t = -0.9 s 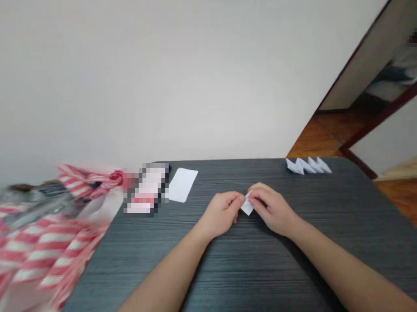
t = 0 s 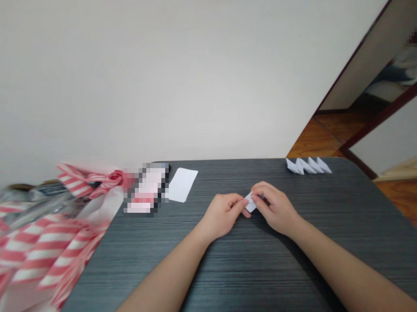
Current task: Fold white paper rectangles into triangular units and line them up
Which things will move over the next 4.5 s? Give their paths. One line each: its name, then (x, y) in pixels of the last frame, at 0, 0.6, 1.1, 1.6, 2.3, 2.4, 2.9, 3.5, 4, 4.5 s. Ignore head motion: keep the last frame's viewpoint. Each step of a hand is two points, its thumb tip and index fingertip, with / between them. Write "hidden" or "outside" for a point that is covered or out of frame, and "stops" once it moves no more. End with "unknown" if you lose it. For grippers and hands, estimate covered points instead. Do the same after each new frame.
right hand: (255, 197)/(253, 202) (255, 195)/(254, 200) (255, 195)/(254, 200) (255, 196)/(253, 201) (252, 202)/(247, 187) (252, 201)/(246, 188) (251, 203)/(245, 191) (249, 204)/(254, 214) (252, 201)/(255, 210) (250, 204)/(252, 211)

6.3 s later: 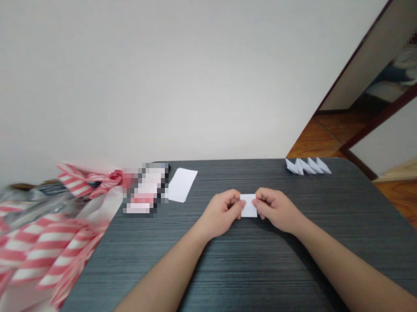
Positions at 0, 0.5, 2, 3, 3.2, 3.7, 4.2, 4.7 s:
folded white paper piece: (248, 205) (245, 197) (242, 198) stops
left hand: (246, 202)/(241, 211) (243, 196)/(242, 200) (244, 196)/(242, 205) (248, 202)/(250, 213) (248, 201)/(250, 213) (247, 201)/(248, 212) (247, 204)/(246, 215) (247, 204)/(244, 215)
right hand: (253, 202)/(261, 211) (248, 208)/(248, 207) (251, 208)/(246, 204) (252, 198)/(253, 200) (252, 199)/(251, 195) (253, 198)/(254, 209) stops

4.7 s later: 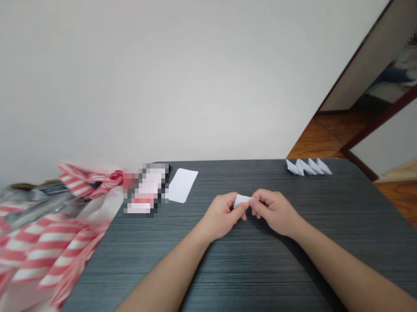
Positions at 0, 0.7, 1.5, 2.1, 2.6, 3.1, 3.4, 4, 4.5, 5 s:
folded white paper piece: (242, 200) (246, 198) (243, 199) (244, 195) (246, 201) (251, 203) (251, 205) (247, 203) (249, 205) (250, 209)
left hand: (247, 205)/(245, 216) (246, 203)/(242, 218) (245, 204)/(242, 217) (244, 201)/(243, 211) (247, 201)/(246, 213) (251, 208)/(254, 212) (252, 213)/(253, 211) (250, 207)/(253, 202) (250, 208)/(246, 210) (250, 209)/(245, 220)
right hand: (251, 202)/(255, 212) (251, 202)/(255, 212) (252, 202)/(255, 210) (256, 196)/(260, 206) (253, 201)/(256, 209) (255, 199)/(251, 202) (254, 200)/(251, 202) (252, 199)/(247, 200) (253, 200)/(255, 203) (252, 201)/(254, 207)

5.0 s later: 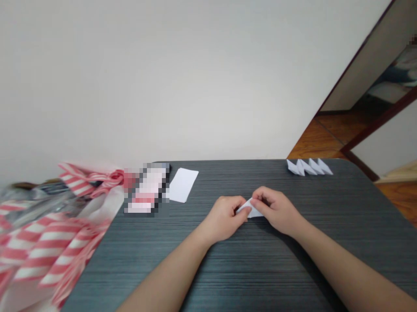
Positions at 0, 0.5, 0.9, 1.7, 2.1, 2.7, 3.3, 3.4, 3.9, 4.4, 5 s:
left hand: (250, 209)/(245, 221) (252, 209)/(246, 222) (252, 210)/(246, 223) (246, 200)/(249, 217) (247, 201)/(246, 213) (245, 201)/(247, 212) (245, 200)/(243, 210) (243, 198)/(243, 207) (246, 199)/(244, 211) (252, 209)/(250, 212) (250, 205)/(250, 211)
right hand: (252, 201)/(255, 207) (251, 204)/(256, 213) (252, 203)/(254, 211) (252, 204)/(253, 212) (253, 203)/(257, 210) (252, 204)/(254, 212) (251, 210)/(252, 207) (252, 215)/(252, 203) (254, 211)/(252, 214) (255, 204)/(255, 207) (252, 206)/(257, 215)

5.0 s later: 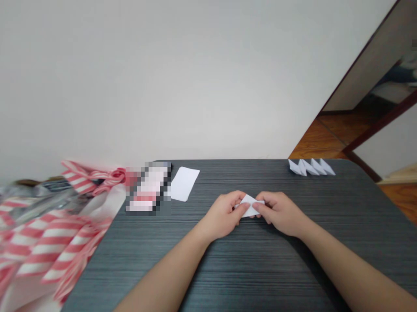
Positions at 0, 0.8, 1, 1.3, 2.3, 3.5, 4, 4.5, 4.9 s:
folded white paper piece: (249, 205) (251, 205) (251, 205) (252, 203) (252, 199) (256, 212) (254, 213) (254, 215) (251, 210)
left hand: (251, 205)/(251, 210) (250, 205)/(250, 219) (250, 206)/(249, 220) (248, 202)/(246, 214) (245, 198)/(244, 213) (250, 206)/(246, 216) (251, 208)/(253, 215) (250, 206)/(250, 212) (251, 205)/(251, 208)
right hand: (253, 205)/(257, 214) (253, 206)/(258, 216) (252, 207)/(256, 217) (253, 204)/(257, 215) (256, 202)/(260, 213) (260, 204)/(248, 204) (259, 202)/(257, 208) (255, 204)/(253, 199) (255, 205)/(255, 200)

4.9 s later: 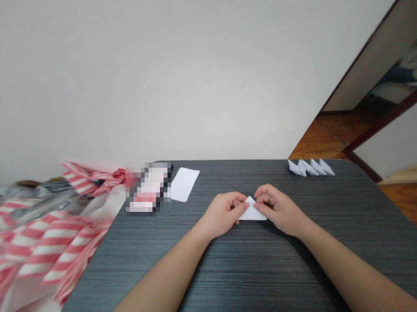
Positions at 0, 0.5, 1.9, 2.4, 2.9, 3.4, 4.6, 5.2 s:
folded white paper piece: (251, 210) (247, 204) (248, 202) (249, 201) (252, 198) (253, 197) (245, 200) (245, 200)
left hand: (251, 205)/(251, 208) (246, 199)/(246, 202) (249, 207)/(248, 220) (249, 206)/(249, 218) (247, 201)/(249, 214) (247, 200)/(248, 207) (248, 203)/(247, 217) (247, 202)/(244, 199)
right hand: (255, 205)/(255, 200) (254, 215)/(249, 207) (254, 203)/(258, 215) (254, 206)/(257, 216) (255, 204)/(259, 213) (255, 203)/(260, 213) (257, 202)/(262, 211) (259, 202)/(260, 210)

